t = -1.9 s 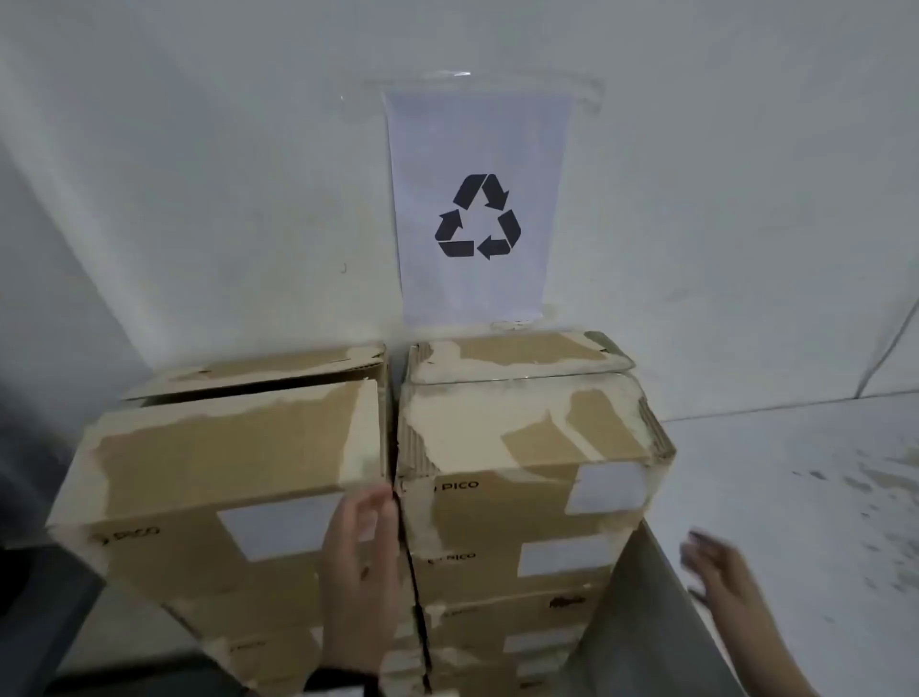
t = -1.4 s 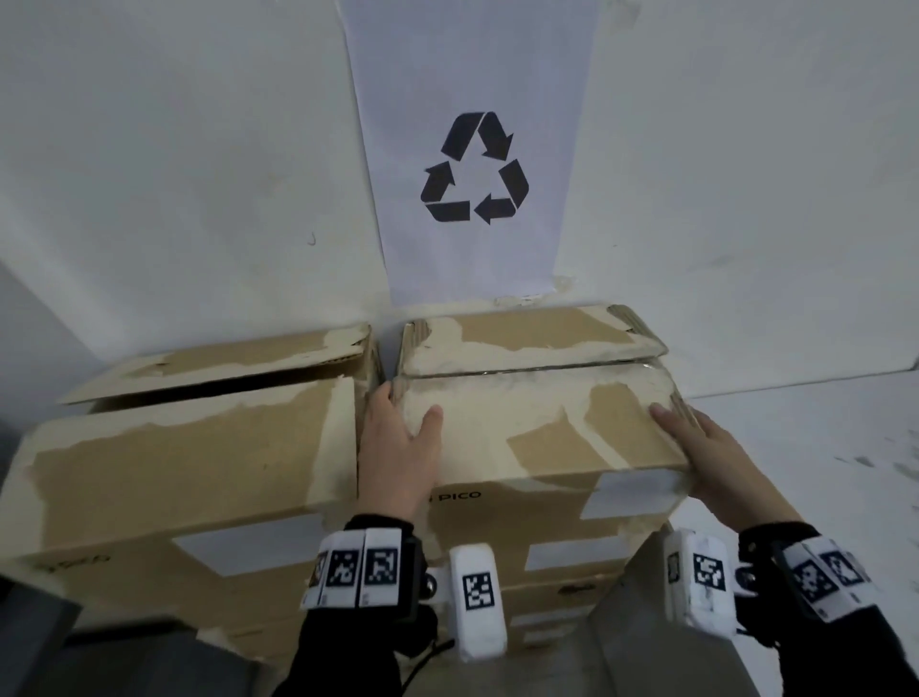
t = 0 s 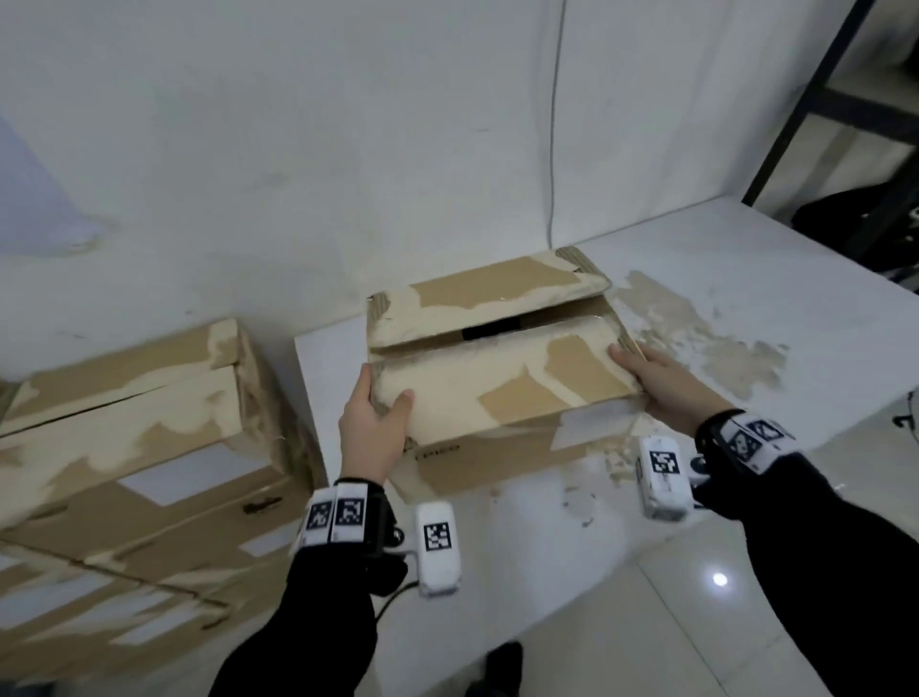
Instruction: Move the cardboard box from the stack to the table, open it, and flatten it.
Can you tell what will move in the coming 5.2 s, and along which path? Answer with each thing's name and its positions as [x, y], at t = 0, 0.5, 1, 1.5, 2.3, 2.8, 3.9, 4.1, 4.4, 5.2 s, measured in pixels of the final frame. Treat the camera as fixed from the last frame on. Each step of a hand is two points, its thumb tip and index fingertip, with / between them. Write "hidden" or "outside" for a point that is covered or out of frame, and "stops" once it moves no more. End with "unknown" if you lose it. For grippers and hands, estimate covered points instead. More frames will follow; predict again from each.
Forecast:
brown cardboard box: [500, 366] [529, 325] [542, 320] [596, 307] [602, 272] [541, 336] [479, 348] stops
blue utility knife: hidden [652, 337] [652, 337] [652, 337] [652, 337] [643, 347] [430, 280] [419, 280] [424, 282] [461, 303]
left hand: [406, 384]/[373, 357] [416, 342]/[401, 326] [563, 369]/[497, 348] [655, 391]/[600, 325] [599, 370]/[538, 364] [529, 404]/[481, 398] [476, 367]/[436, 339] [476, 362]/[437, 341] [474, 365]/[437, 348] [477, 364]/[434, 338]
right hand: [608, 346]/[593, 350] [615, 346]/[606, 344] [602, 285]/[596, 290] [664, 328]/[644, 324] [629, 312]/[621, 257] [646, 344]/[651, 336] [448, 273]/[442, 278] [438, 274]/[432, 282] [438, 270]/[434, 281] [476, 297]/[466, 305]

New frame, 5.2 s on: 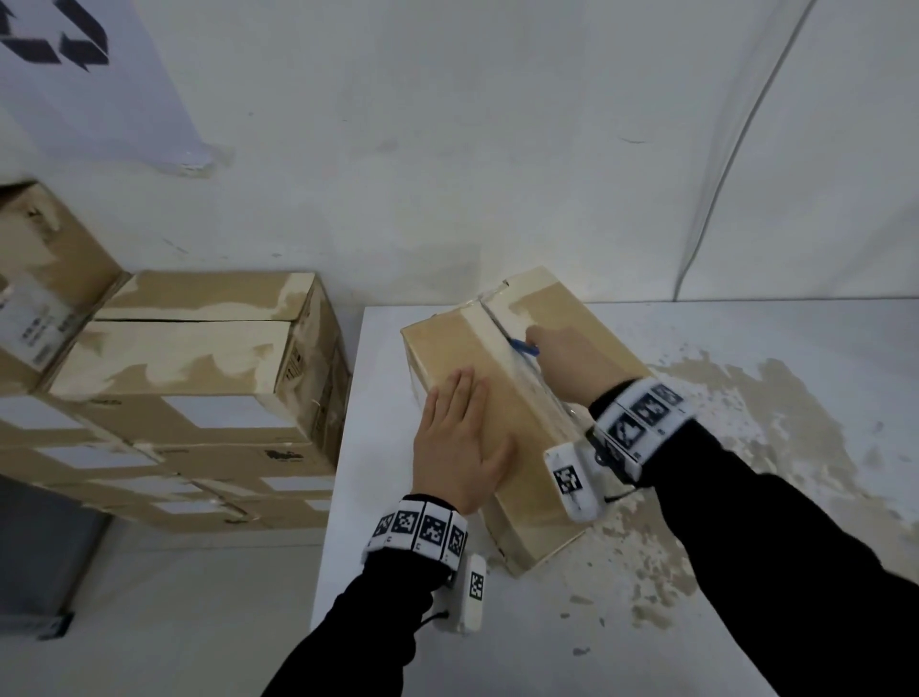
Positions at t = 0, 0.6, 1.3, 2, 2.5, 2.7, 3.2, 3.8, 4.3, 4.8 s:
brown cardboard box: [517, 414] [545, 415] [558, 409] [583, 423] [591, 423] [595, 425] [595, 423] [597, 412] [603, 417] [608, 417]
blue utility knife: [526, 348] [651, 492] [674, 520] [682, 512] [730, 534] [688, 529] [730, 505] [715, 517] [692, 500] [722, 524]
left hand: [514, 430]/[482, 375] [515, 430]/[485, 374] [564, 531]/[597, 450] [559, 528]/[604, 459] [563, 522]/[603, 455] [564, 524]/[603, 455] [646, 470]/[604, 449] [643, 434]/[622, 449] [637, 442]/[639, 458] [650, 430]/[637, 445]
right hand: [546, 347]/[532, 352] [675, 500]/[656, 499] [700, 537]/[673, 516] [703, 521]/[667, 501] [751, 543]/[716, 520] [699, 534]/[661, 511] [749, 525]/[723, 487] [745, 562]/[718, 528] [740, 568]/[700, 520] [743, 539]/[695, 501]

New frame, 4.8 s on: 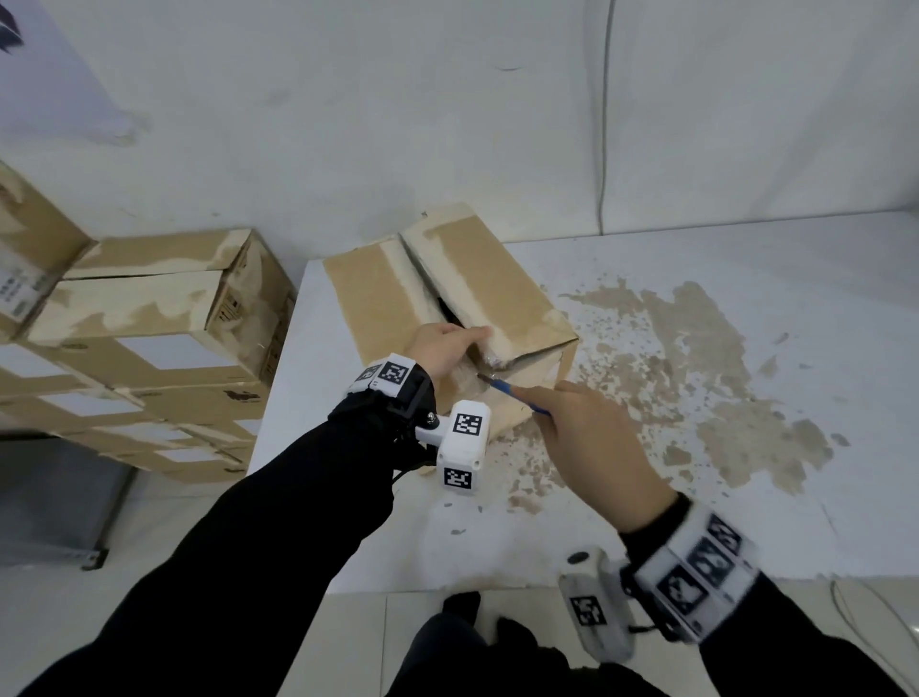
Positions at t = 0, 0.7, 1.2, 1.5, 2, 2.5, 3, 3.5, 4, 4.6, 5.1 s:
brown cardboard box: [451, 319] [499, 360] [452, 369] [454, 367] [455, 365] [452, 362] [472, 361] [473, 363] [473, 362] [483, 367] [483, 370]
blue utility knife: [513, 391] [624, 324] [594, 388] [588, 393] [608, 408] [604, 413] [653, 389] [640, 406] [637, 404] [657, 418] [689, 452]
left hand: [492, 329]/[477, 342] [408, 316]/[414, 311] [502, 432]/[500, 359] [511, 436]/[504, 365] [504, 442]/[505, 368] [511, 440]/[508, 366] [541, 334]/[498, 349] [517, 333]/[506, 357] [521, 328]/[514, 349] [537, 327]/[531, 347] [532, 338]/[513, 360]
right hand: [541, 407]/[506, 379] [626, 341]/[613, 355] [608, 390]/[590, 372] [610, 389]/[590, 390] [621, 405]/[601, 400] [613, 408]/[596, 404] [661, 393]/[639, 375] [644, 417]/[622, 394] [659, 430]/[636, 408] [665, 431]/[639, 406] [690, 478]/[695, 472]

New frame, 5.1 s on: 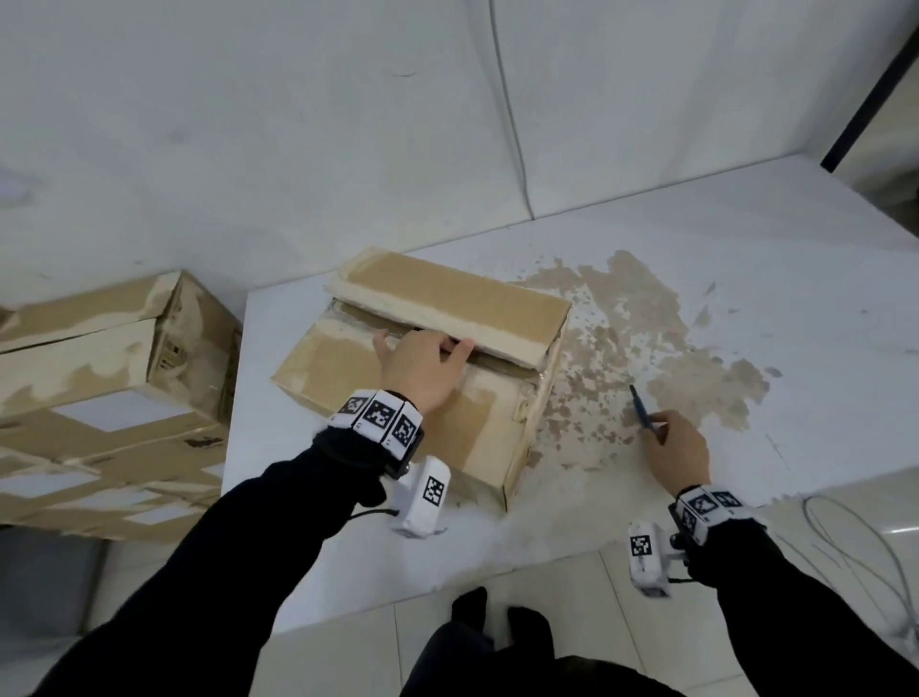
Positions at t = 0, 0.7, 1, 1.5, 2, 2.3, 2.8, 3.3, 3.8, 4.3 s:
brown cardboard box: [431, 371] [404, 399] [421, 367] [407, 352] [407, 376] [394, 361] [351, 330] [367, 354] [374, 364] [376, 367]
blue utility knife: [642, 411] [652, 433] stops
left hand: [470, 331]/[459, 355] [361, 480]/[386, 433] [406, 472]/[383, 440] [414, 452]/[386, 434] [390, 442]/[370, 379] [301, 358]/[275, 306] [395, 266]/[391, 187] [378, 325]/[396, 268] [328, 360]/[340, 283] [435, 320]/[404, 297]
right hand: [647, 434]/[651, 428] [529, 325]/[535, 279] [496, 312]/[488, 281] [490, 322]/[515, 342] [525, 406]/[535, 396] [525, 389]/[530, 357] [439, 460]/[463, 404] [578, 368]/[538, 398] [417, 294]/[418, 255] [496, 291]/[484, 280]

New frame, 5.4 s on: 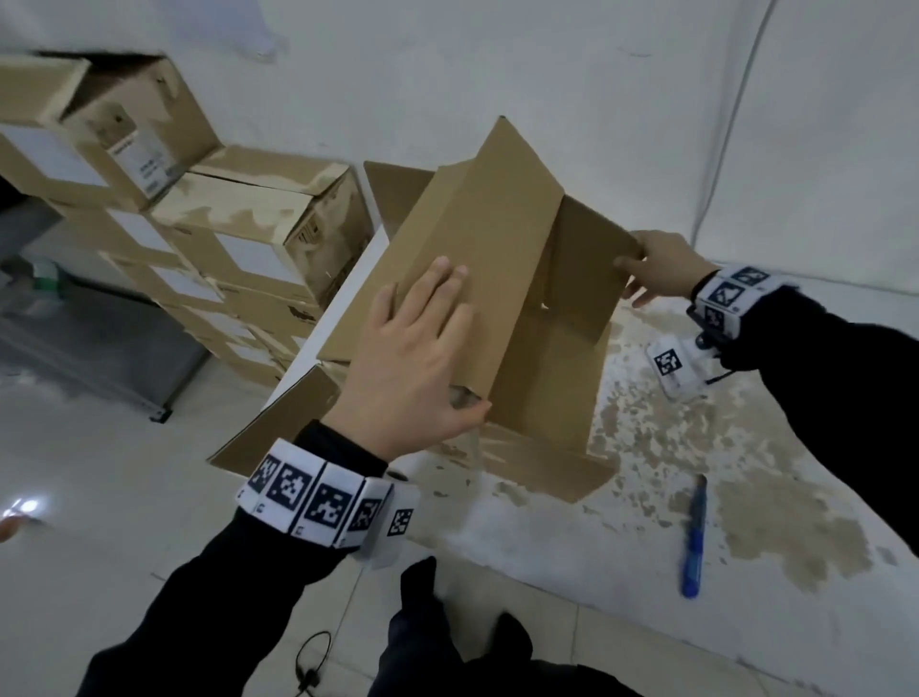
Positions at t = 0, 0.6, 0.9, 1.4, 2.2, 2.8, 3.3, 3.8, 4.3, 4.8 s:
brown cardboard box: [467, 316] [488, 306] [498, 337] [490, 346] [486, 357] [481, 371] [485, 381] [749, 393] outside outside
left hand: [486, 407]/[458, 325] [540, 328]/[510, 271] [533, 359]/[542, 304] [486, 406]/[488, 357] [504, 294]/[508, 266] [448, 305]/[418, 275] [395, 317]/[382, 331] [600, 298]/[592, 311] [874, 380]/[849, 380] outside/[893, 398]
right hand: [620, 259]/[611, 255] [586, 420]/[585, 392] [602, 399]/[596, 401] [480, 403]/[497, 377] [504, 295]/[515, 275] [583, 347]/[627, 343] [612, 369]/[617, 377] outside outside outside

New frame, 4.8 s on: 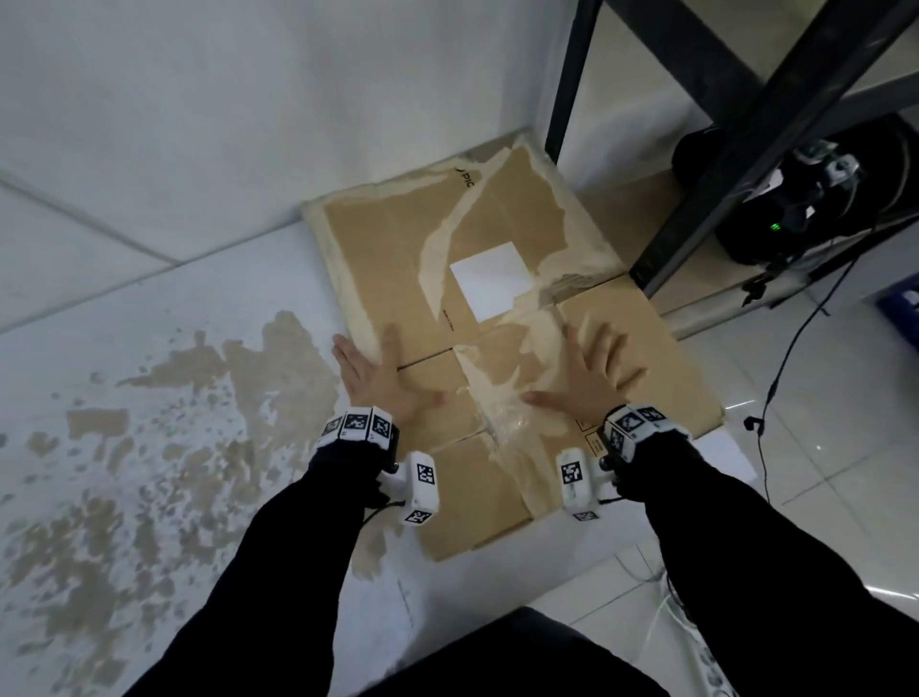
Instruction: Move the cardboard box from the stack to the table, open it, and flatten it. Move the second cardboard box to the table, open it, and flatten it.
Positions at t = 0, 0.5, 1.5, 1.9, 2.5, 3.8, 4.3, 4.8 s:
left hand: [455, 390]/[387, 323] [415, 401]/[388, 356] outside outside outside unknown
right hand: [515, 398]/[573, 324] [518, 393]/[572, 325] outside outside outside outside outside outside

